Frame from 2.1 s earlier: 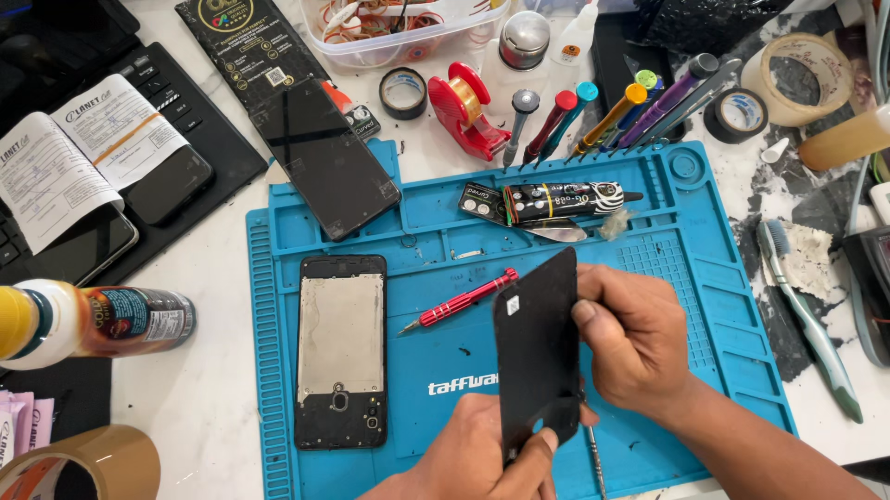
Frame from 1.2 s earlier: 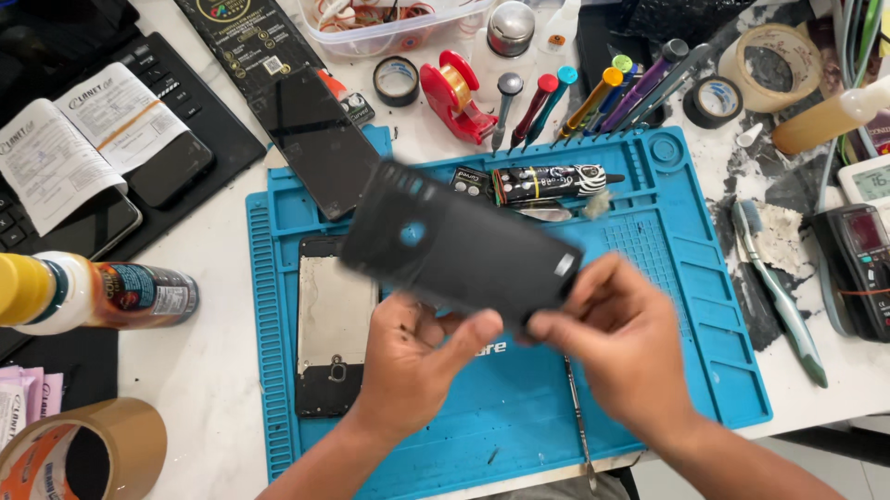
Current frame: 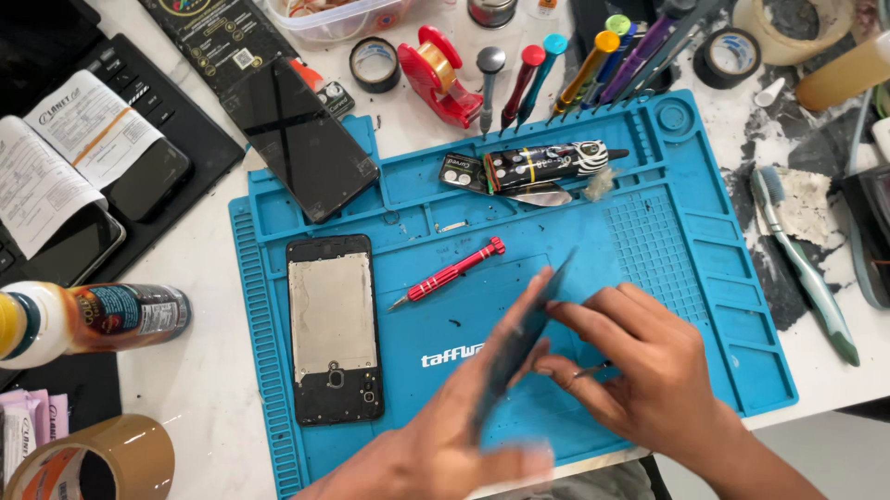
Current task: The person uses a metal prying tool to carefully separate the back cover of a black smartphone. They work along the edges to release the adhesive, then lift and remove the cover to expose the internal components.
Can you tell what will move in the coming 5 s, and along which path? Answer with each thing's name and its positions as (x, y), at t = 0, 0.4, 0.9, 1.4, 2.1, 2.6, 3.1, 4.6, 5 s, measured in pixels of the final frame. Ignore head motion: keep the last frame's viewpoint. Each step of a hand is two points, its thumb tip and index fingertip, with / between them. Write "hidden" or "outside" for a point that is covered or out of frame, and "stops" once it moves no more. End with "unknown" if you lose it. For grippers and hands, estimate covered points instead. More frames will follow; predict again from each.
black phone back cover: (521, 344) (450, 424) (517, 433) (512, 431) (512, 428) (512, 426) (514, 427) (520, 435) (523, 435)
metal prying tool: (612, 365) (616, 349) (643, 360) (628, 353) (620, 351) (625, 370) (628, 375) (634, 387) (637, 387)
left hand: (546, 449)/(545, 276) (392, 446)/(430, 373) (517, 450)/(499, 396) (505, 418)/(512, 350) (505, 418)/(513, 348) (507, 414)/(513, 347) (503, 414)/(513, 349) (510, 411)/(518, 346) (511, 411)/(517, 346)
right hand: (542, 361)/(551, 310) (525, 412)/(495, 361) (586, 354)/(572, 350) (558, 346)/(548, 350) (559, 351)/(539, 355) (567, 380)/(543, 375) (570, 384)/(547, 381) (555, 384)/(548, 379) (553, 388)/(552, 379)

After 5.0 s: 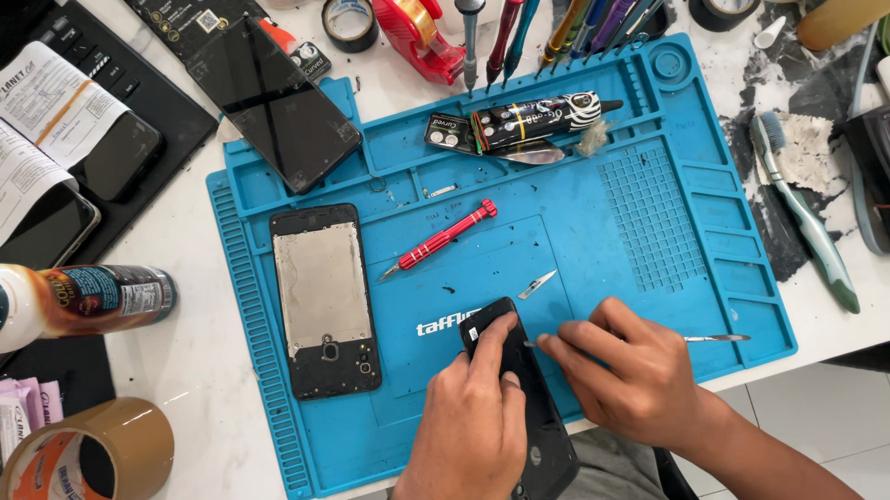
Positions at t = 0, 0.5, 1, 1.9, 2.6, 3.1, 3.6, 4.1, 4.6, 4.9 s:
right hand: (552, 347)/(550, 338) (550, 343)/(556, 341) (547, 336)/(559, 338) (557, 341)/(552, 335) (553, 349)/(552, 341) (550, 335)/(557, 336) (555, 337)/(553, 334) (554, 318)/(542, 314) (564, 320)/(540, 319) (568, 322)/(539, 319)

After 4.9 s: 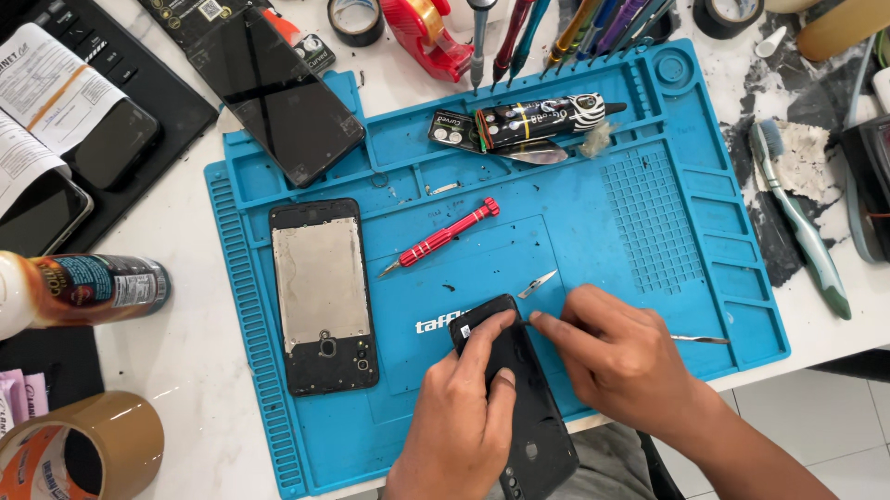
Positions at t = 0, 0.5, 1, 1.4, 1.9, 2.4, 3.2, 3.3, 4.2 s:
metal prying tool: (626, 332) (623, 326) (626, 335) (633, 341) (638, 354) (627, 344) (623, 347) (623, 347) (629, 364)
right hand: (565, 321)/(536, 318) (562, 311)/(533, 305) (565, 324)/(535, 314) (567, 330)/(539, 322) (578, 336)/(544, 327) (563, 321)/(538, 315) (557, 322)/(537, 314) (557, 322)/(536, 312) (562, 338)/(541, 329)

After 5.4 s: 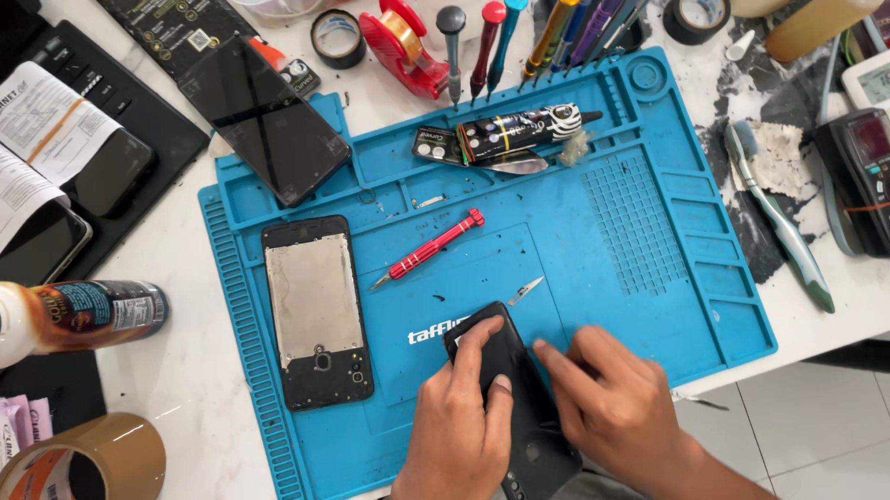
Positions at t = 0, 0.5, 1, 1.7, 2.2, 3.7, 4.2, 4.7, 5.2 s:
metal prying tool: (626, 378) (617, 361) (619, 376) (625, 392) (621, 377) (608, 358) (611, 370) (614, 373) (599, 345)
left hand: (499, 377)/(503, 319) (499, 376)/(501, 318) (498, 376)/(501, 318) (520, 398)/(500, 306) (502, 391)/(495, 308) stops
right hand: (559, 358)/(538, 345) (551, 337)/(532, 328) (554, 346)/(536, 339) (558, 353)/(536, 346) (552, 342)/(536, 338) (541, 325)/(523, 318) (547, 337)/(532, 331) (549, 343)/(530, 331) (539, 312)/(518, 308)

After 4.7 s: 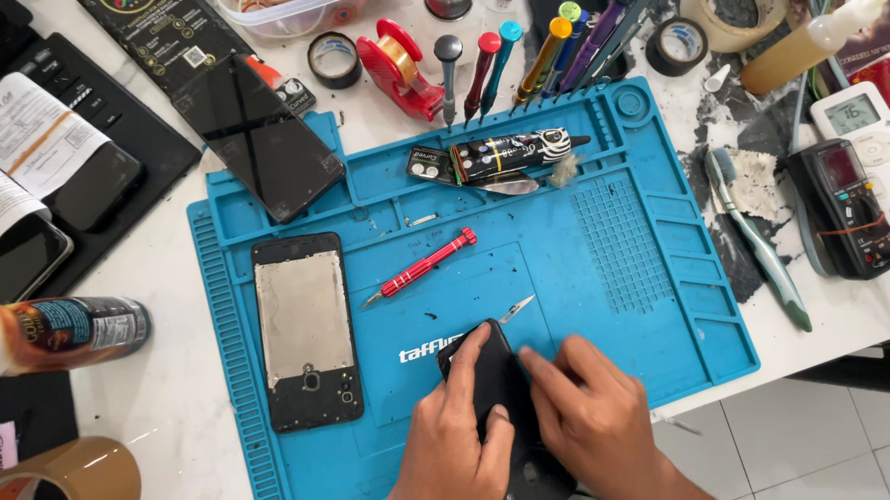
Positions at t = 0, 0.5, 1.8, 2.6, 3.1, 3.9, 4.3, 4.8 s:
black phone back cover: (509, 408) (510, 412) (508, 413) (509, 416) (509, 416) (527, 455) (469, 433) (464, 409)
metal prying tool: (606, 393) (592, 365) (600, 378) (591, 353) (606, 377) (619, 308) (613, 310) (632, 339)
left hand: (496, 411)/(488, 325) (495, 411)/(486, 325) (496, 408)/(486, 327) (497, 408)/(487, 325) (495, 406)/(488, 325) (522, 463)/(485, 354) (466, 419)/(428, 328) (514, 419)/(526, 385)
right hand: (543, 362)/(523, 351) (532, 332)/(511, 327) (535, 344)/(518, 344) (524, 320)/(511, 322) (537, 361)/(523, 356) (520, 350)/(545, 389) (568, 333)/(576, 323) (609, 343)/(576, 338)

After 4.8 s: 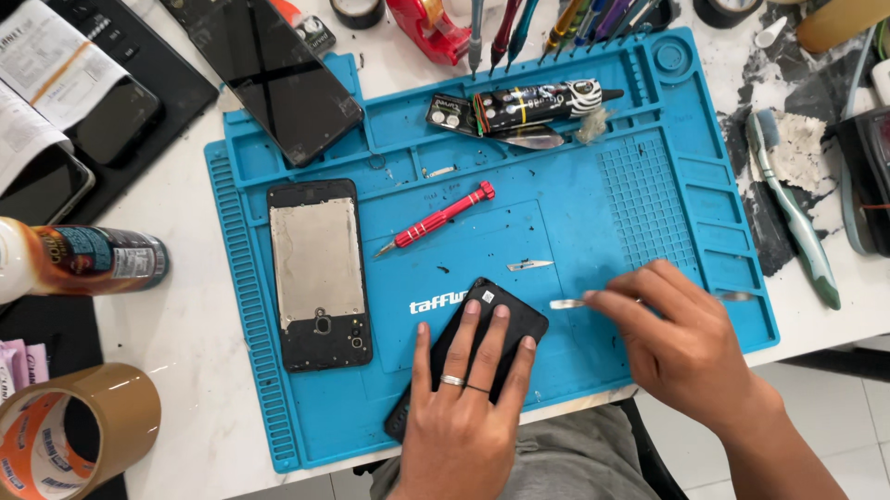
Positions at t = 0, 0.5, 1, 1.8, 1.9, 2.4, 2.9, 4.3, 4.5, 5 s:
black phone back cover: (470, 361) (471, 367) (505, 400) (557, 403) (561, 404) (560, 403) (561, 404) (579, 427) (574, 425) (572, 436)
metal prying tool: (648, 300) (639, 359) (641, 353) (647, 370) (647, 372) (651, 379) (642, 369) (638, 369) (623, 359) (622, 351)
left hand: (520, 375)/(534, 342) (510, 371)/(536, 339) (523, 411)/(517, 328) (561, 436)/(550, 349) (560, 433)/(547, 347) (567, 429)/(548, 346) (563, 427)/(551, 341) (564, 440)/(578, 406) (556, 447)/(566, 402) (554, 454)/(562, 398)
right hand: (623, 303)/(589, 298) (609, 344)/(557, 332) (613, 340)/(561, 322) (593, 334)/(566, 319) (602, 336)/(566, 318) (595, 340)/(570, 319) (603, 339)/(565, 322) (608, 366)/(593, 381) (606, 358)/(589, 379) (615, 385)/(578, 373)

